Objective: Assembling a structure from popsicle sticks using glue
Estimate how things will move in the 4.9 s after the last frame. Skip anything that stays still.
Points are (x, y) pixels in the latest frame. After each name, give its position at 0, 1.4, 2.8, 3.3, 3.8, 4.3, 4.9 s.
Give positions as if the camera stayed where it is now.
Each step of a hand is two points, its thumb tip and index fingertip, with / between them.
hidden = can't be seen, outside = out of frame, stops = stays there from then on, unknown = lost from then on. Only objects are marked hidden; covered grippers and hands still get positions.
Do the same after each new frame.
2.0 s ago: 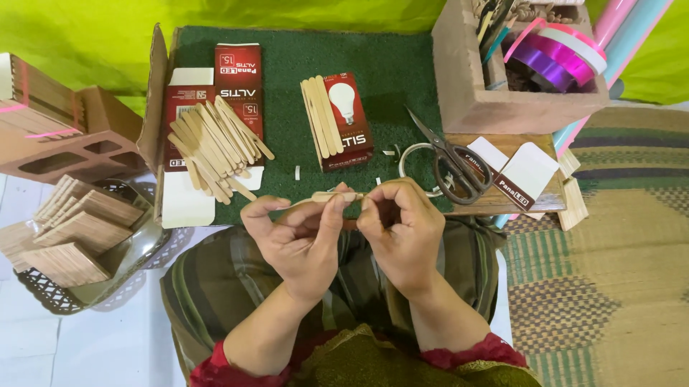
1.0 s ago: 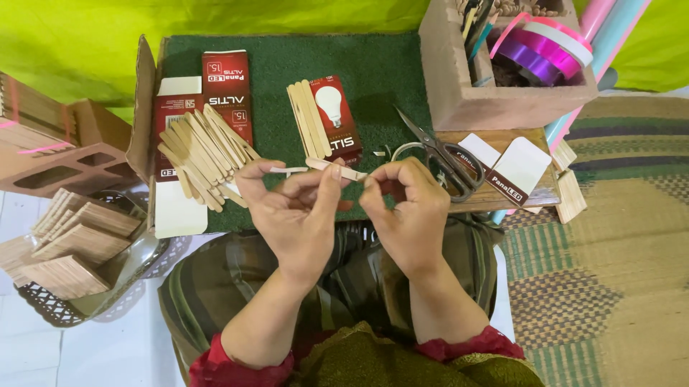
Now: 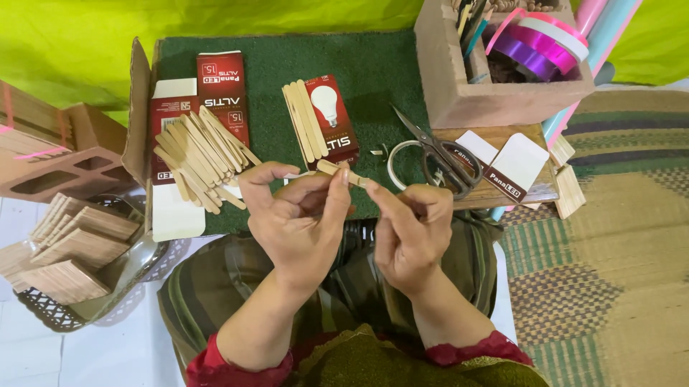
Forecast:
wooden popsicle stick: (344, 175) (355, 193) (345, 199) (350, 196) (383, 192) (365, 192) (358, 193)
white strip of double-sided tape: (300, 174) (315, 189) (307, 196) (279, 202) (311, 195) (309, 221) (282, 198)
left hand: (343, 173)/(298, 168) (343, 196)/(303, 185) (348, 206)/(297, 197) (330, 203)/(278, 203) (358, 222)/(304, 190) (361, 225)/(300, 217) (352, 219)/(277, 195)
right hand: (391, 200)/(370, 183) (366, 203)/(368, 202) (366, 208)/(366, 211) (371, 198)/(382, 180) (378, 196)/(389, 142) (365, 204)/(353, 208) (364, 196)/(355, 207)

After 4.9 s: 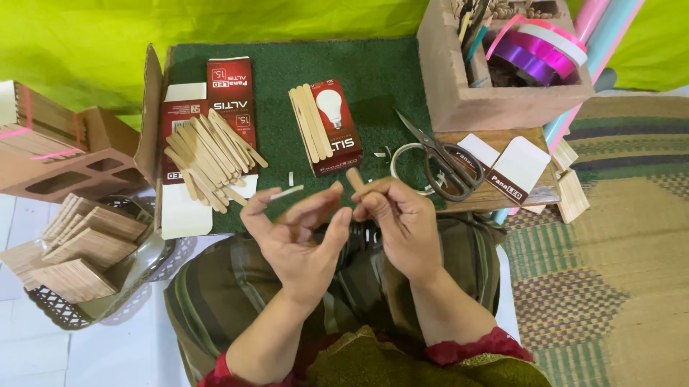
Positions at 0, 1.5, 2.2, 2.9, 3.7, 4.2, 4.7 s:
wooden popsicle stick: (360, 188) (348, 199) (339, 188) (347, 192) (349, 193) (349, 192) (342, 194)
white strip of double-sided tape: (286, 192) (285, 175) (283, 183) (291, 191) (293, 195) (291, 194) (281, 195)
left hand: (353, 214)/(281, 190) (338, 180)/(280, 167) (340, 186)/(273, 177) (343, 196)/(284, 184) (346, 200)/(285, 189) (341, 198)/(283, 191) (334, 195)/(272, 190)
right hand: (365, 191)/(356, 202) (362, 219)/(349, 199) (351, 196)/(356, 193) (355, 196)/(360, 199) (356, 192)/(358, 200) (355, 193)/(359, 199) (350, 200)/(357, 198)

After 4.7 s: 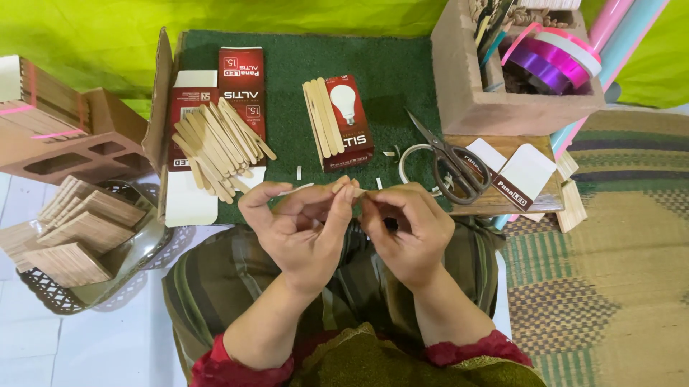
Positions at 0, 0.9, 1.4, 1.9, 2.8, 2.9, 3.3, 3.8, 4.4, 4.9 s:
wooden popsicle stick: (358, 191) (361, 191) (367, 194) (359, 184) (357, 149) (355, 146) (356, 136) (361, 135) (358, 115) (348, 103)
white strip of double-sided tape: (297, 189) (297, 199) (306, 214) (294, 173) (280, 120) (278, 114) (283, 97) (290, 86) (304, 25) (315, 20)
left hand: (351, 192)/(289, 184) (350, 197)/(288, 196) (358, 204)/(295, 215) (352, 178)/(289, 165) (320, 120)/(270, 112) (319, 114)/(271, 107) (322, 101)/(283, 90) (333, 102)/(289, 80) (336, 64)/(303, 29) (334, 63)/(315, 21)
right hand: (366, 197)/(373, 196) (370, 198)/(372, 196) (367, 193)/(373, 200) (388, 194)/(386, 201) (415, 170)/(413, 174) (415, 170)/(411, 172) (415, 166)/(410, 166) (381, 160)/(380, 157) (371, 148)/(369, 139) (352, 138)/(351, 128)

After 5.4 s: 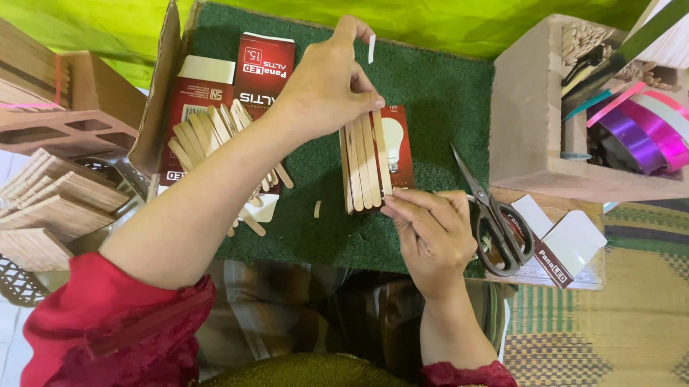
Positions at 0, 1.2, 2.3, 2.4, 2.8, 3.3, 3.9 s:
white strip of double-sided tape: (371, 48) (373, 55) (379, 64) (377, 65) (370, 56) (297, 80) (321, 106)
left hand: (377, 102)/(371, 53) (381, 106)/(373, 55) (380, 110)/(380, 62) (380, 111)/(379, 63) (390, 103)/(374, 53) (360, 141)/(294, 83) (361, 154)/(312, 105)
right hand: (382, 203)/(386, 199) (379, 204)/(388, 200) (383, 202)/(389, 201) (383, 202)/(389, 201) (398, 204)/(402, 194) (393, 165)/(409, 108) (382, 168)/(401, 103)

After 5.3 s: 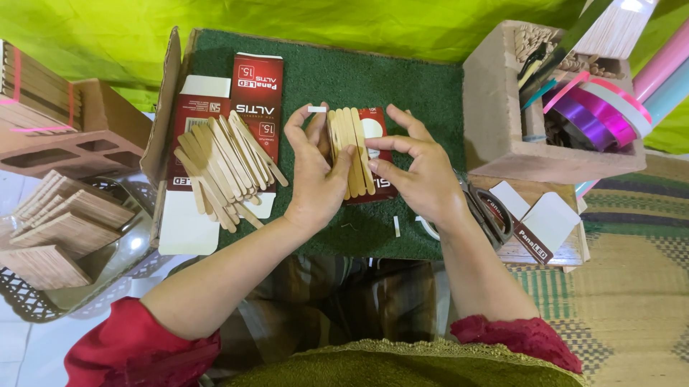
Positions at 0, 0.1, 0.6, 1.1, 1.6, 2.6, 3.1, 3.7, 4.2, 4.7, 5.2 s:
white strip of double-sided tape: (317, 109) (317, 110) (320, 110) (318, 111) (320, 109) (329, 70) (328, 74) (328, 75) (329, 76) (356, 70) (369, 87)
left hand: (350, 150)/(312, 109) (349, 149)/(311, 108) (352, 149)/(317, 110) (351, 149)/(315, 112) (351, 148)/(313, 109) (359, 107)/(326, 70) (360, 109)/(325, 74) (357, 110)/(325, 74) (361, 108)/(326, 74) (370, 124)/(355, 69) (367, 151)/(365, 81)
right hand: (372, 165)/(364, 142) (371, 166)/(365, 143) (366, 166)/(366, 144) (365, 186)/(367, 146) (364, 199)/(365, 158) (365, 197)/(363, 160) (361, 198)/(365, 159) (365, 214)/(352, 162) (354, 203)/(353, 160) (351, 203)/(356, 174) (353, 198)/(356, 175)

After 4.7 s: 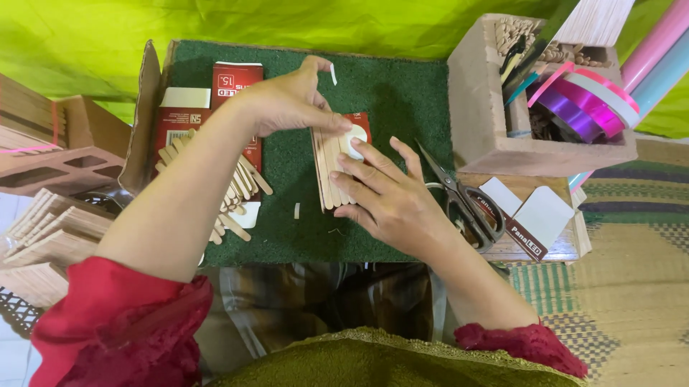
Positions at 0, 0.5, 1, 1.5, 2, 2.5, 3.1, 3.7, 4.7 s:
white strip of double-sided tape: (333, 74) (347, 90) (353, 99) (355, 99) (354, 100) (352, 103) (349, 104) (351, 104) (348, 90)
left hand: (349, 128)/(334, 72) (347, 156)/(346, 84) (344, 155)/(352, 98) (351, 145)/(354, 99) (350, 143)/(353, 100) (346, 148)/(350, 103) (342, 150)/(349, 105) (343, 150)/(352, 106) (346, 144)/(347, 89)
right hand: (333, 210)/(336, 180) (335, 205)/(336, 182) (336, 205)/(338, 180) (335, 203)/(338, 182) (338, 203)/(332, 184) (341, 195)/(335, 183) (339, 197)/(333, 188) stops

